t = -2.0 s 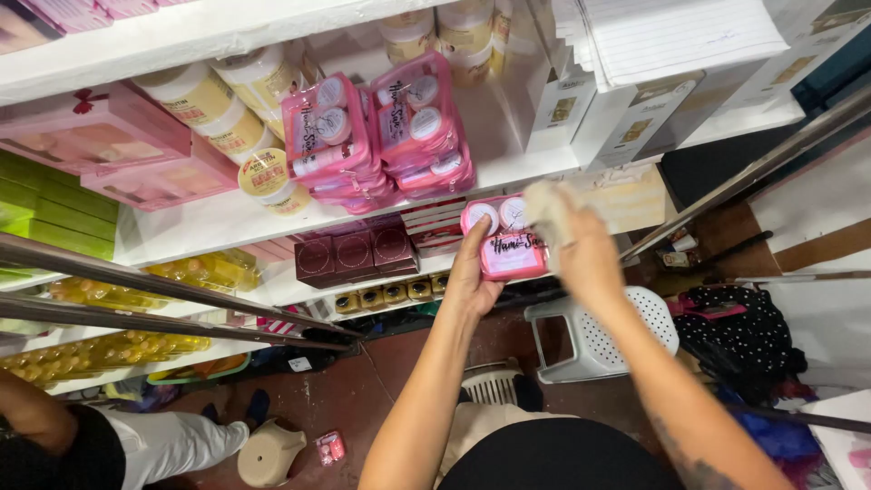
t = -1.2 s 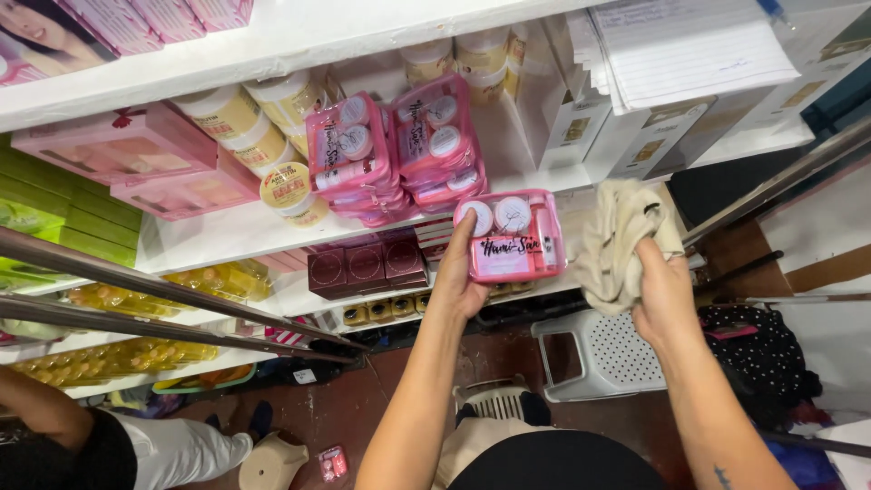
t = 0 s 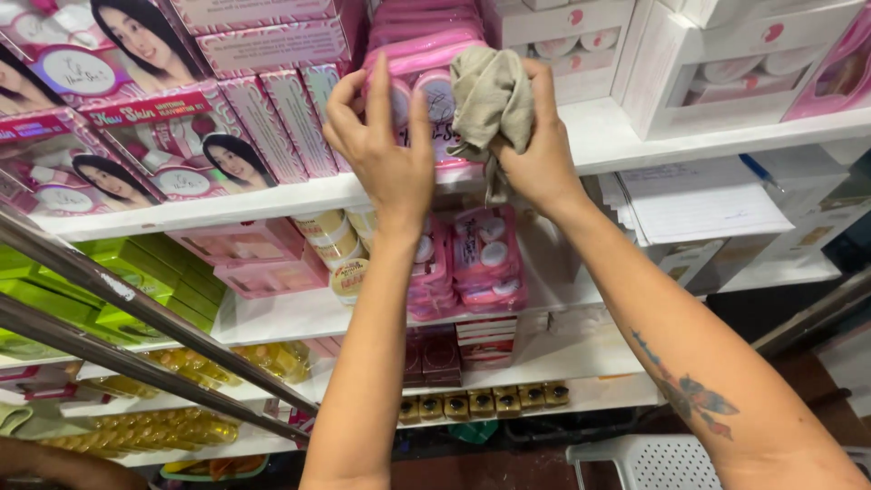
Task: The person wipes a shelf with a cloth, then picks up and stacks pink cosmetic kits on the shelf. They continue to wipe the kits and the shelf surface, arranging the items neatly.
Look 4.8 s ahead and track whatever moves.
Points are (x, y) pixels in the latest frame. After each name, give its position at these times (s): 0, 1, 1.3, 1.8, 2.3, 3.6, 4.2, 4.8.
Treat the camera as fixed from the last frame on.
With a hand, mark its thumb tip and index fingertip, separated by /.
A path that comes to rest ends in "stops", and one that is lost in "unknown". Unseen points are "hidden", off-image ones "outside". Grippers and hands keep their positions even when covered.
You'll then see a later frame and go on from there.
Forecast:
beige cloth: (490, 102) (527, 107) (538, 89) (555, 121) (555, 121) (586, 81) (551, 112) (551, 108)
pink cosmetic kit pouch: (433, 112) (449, 110) (453, 106) (458, 109) (451, 119) (446, 121) (444, 112) (445, 114)
left hand: (412, 92)/(376, 53) (484, 99)/(468, 39) (483, 90)/(453, 43) (485, 78)/(459, 44) (482, 69)/(454, 66) (510, 141)/(462, 61) (519, 105)/(460, 27) (499, 118)/(447, 56)
right hand: (484, 133)/(511, 68) (525, 120)/(498, 26) (531, 108)/(499, 35) (530, 51)/(487, 9) (500, 43)/(472, 8) (619, 109)/(616, 75) (556, 153)/(560, 100) (535, 156)/(561, 103)

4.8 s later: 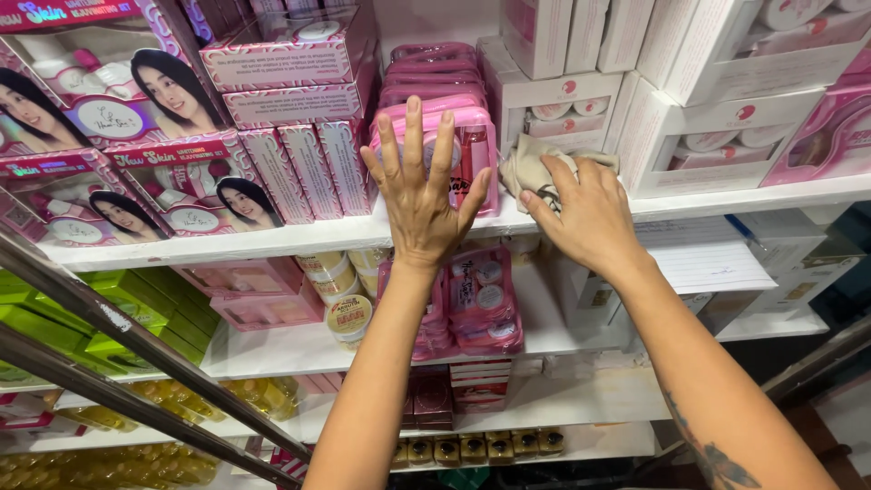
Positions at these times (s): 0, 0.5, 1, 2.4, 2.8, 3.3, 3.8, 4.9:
beige cloth: (533, 166) (532, 167) (553, 160) (596, 167) (596, 167) (596, 167) hidden (622, 175)
pink cosmetic kit pouch: (442, 163) (429, 172) (426, 171) (451, 178) (456, 176) (458, 175) (458, 174) (500, 218)
pink cosmetic kit pouch: (433, 106) (433, 106) (433, 106) (458, 225) (484, 217) (486, 214) (485, 217) (506, 244)
pink cosmetic kit pouch: (433, 91) (433, 91) (433, 91) (433, 91) (433, 91) (430, 115) (437, 57) (484, 158)
left hand: (490, 169)/(445, 117) (459, 222)/(421, 180) (413, 204)/(356, 176) (424, 165)/(386, 165) (507, 235)/(459, 138) (476, 236)/(461, 149) (469, 240)/(456, 154) (491, 252)/(493, 172)
right hand: (522, 202)/(546, 156) (536, 192)/(546, 158) (538, 181)/(559, 162) (472, 174)/(467, 165) (472, 138)/(517, 172) (454, 125)/(468, 77) (460, 50)/(465, 13) (606, 184)/(595, 144)

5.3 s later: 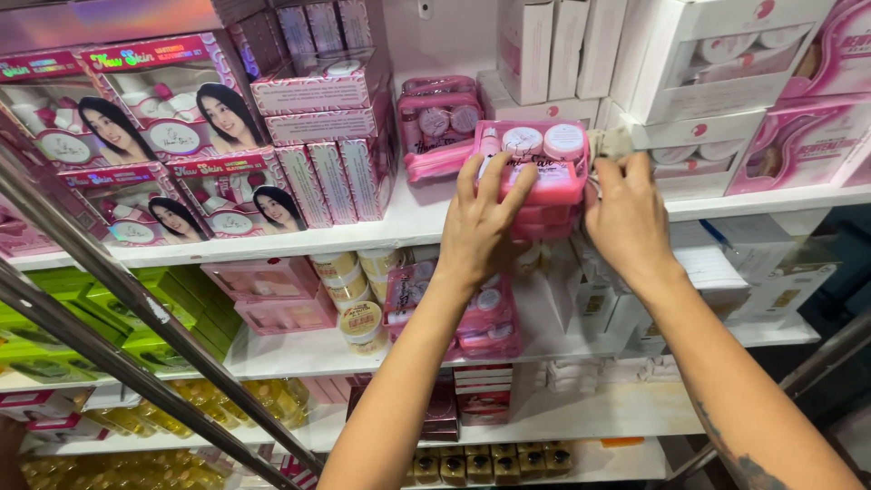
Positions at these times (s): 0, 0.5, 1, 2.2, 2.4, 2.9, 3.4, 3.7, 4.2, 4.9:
beige cloth: (612, 144) hidden hidden (694, 195) (682, 242) (551, 326) (526, 314) (531, 322) (531, 341) (531, 341)
pink cosmetic kit pouch: (542, 214) (539, 210) (526, 202) (535, 192) stops
pink cosmetic kit pouch: (539, 231) (537, 235) (517, 230) (540, 214) stops
pink cosmetic kit pouch: (532, 162) (532, 161) (528, 150) (549, 148) stops
left hand: (521, 242)/(533, 168) (540, 243)/(512, 144) (537, 242)/(501, 136) (564, 213)/(511, 140) (552, 221)/(524, 184) (541, 347)/(546, 338) (522, 352)/(505, 315) (521, 365)/(510, 321) (503, 301)/(499, 293) (431, 173)/(432, 143)
right hand: (590, 190)/(596, 161) (589, 200)/(594, 191) (534, 237)/(531, 141) (734, 177)/(767, 163) (700, 224)/(735, 215) (563, 366)/(572, 341) (540, 344)/(536, 311) (527, 363)/(530, 325) (518, 337)/(512, 291) (477, 203)/(496, 138)

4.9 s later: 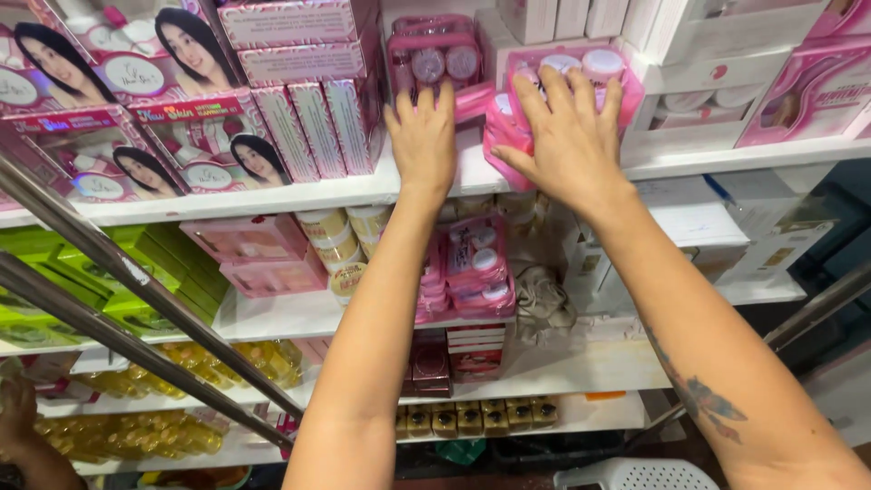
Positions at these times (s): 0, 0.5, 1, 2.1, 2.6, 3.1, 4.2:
pink cosmetic kit pouch: (569, 88) (571, 79) (601, 109) (550, 111) stops
pink cosmetic kit pouch: (460, 105) (454, 58) (606, 47) (565, 61) stops
bunch of pink cosmetic kit pouches: (434, 57) (434, 57) (434, 57) (391, 51) (395, 62) (400, 64) (391, 88)
left hand: (441, 118)/(443, 82) (432, 108)/(416, 54) (587, 90)/(619, 6) (408, 119)/(382, 63) (405, 130)/(379, 84) (409, 124)/(383, 79) (424, 117)/(392, 126)
right hand: (497, 152)/(523, 73) (500, 144)/(547, 61) (607, 89)/(649, 21) (419, 60)/(417, 1) (415, 93)/(396, 13) (411, 92)/(408, 30) (387, 113)/(399, 42)

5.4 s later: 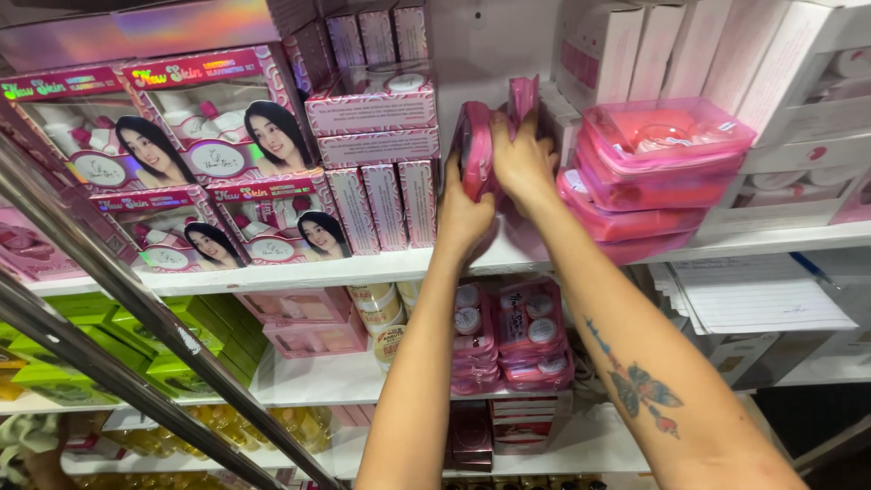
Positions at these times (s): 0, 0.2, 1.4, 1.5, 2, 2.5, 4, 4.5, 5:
bunch of pink cosmetic kit pouches: (493, 143) (496, 144) (494, 133) (495, 134) (504, 126) (513, 127) (493, 131) stops
left hand: (492, 191)/(451, 143) (511, 195)/(445, 143) (490, 174)/(459, 122) (490, 180)/(465, 123) (483, 168)/(481, 120) (483, 136)/(462, 113) (436, 130)/(454, 136) (453, 112)/(444, 133) (451, 116)/(447, 129)
right hand: (495, 118)/(538, 106) (522, 121)/(540, 116) (511, 150)/(539, 156) (510, 158)/(540, 157) (507, 179)/(563, 149) (506, 180)/(562, 149) (464, 167)/(525, 157) (471, 179)/(527, 150) (474, 167)/(529, 143)

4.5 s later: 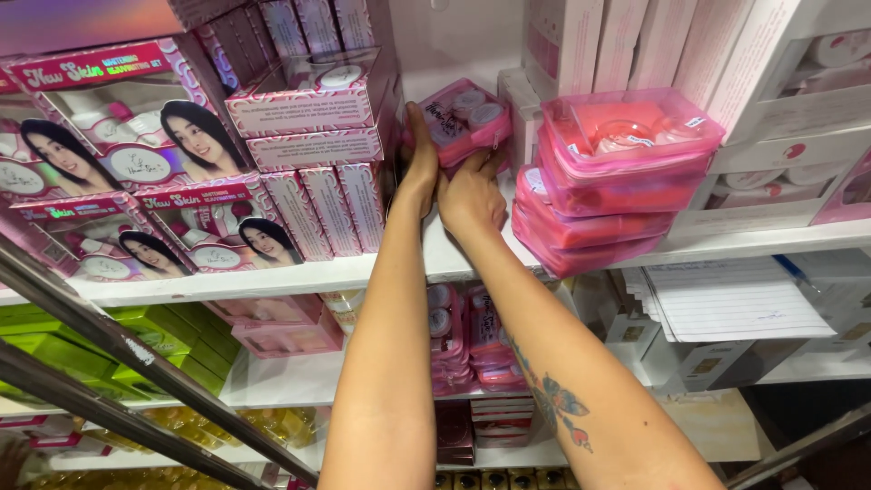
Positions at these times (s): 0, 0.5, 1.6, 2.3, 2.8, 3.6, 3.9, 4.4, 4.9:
bunch of pink cosmetic kit pouches: (463, 122) (459, 122) (454, 120) (460, 117) (461, 127) (454, 127) (451, 124) (438, 115) (438, 121)
left hand: (413, 105)/(411, 126) (410, 110)/(413, 122) (454, 152)/(403, 143) (437, 140)/(407, 137) (443, 160)/(412, 144) (436, 144)/(408, 138) (435, 146)/(409, 138) (442, 151)/(402, 127) (416, 150)/(425, 120)
right hand: (436, 176)/(495, 144) (439, 164)/(497, 137) (473, 156)/(515, 110) (472, 154)/(514, 119) (469, 163)/(494, 113) (443, 193)/(425, 133) (432, 184)/(422, 132) (420, 176)/(409, 131) (434, 184)/(428, 153)

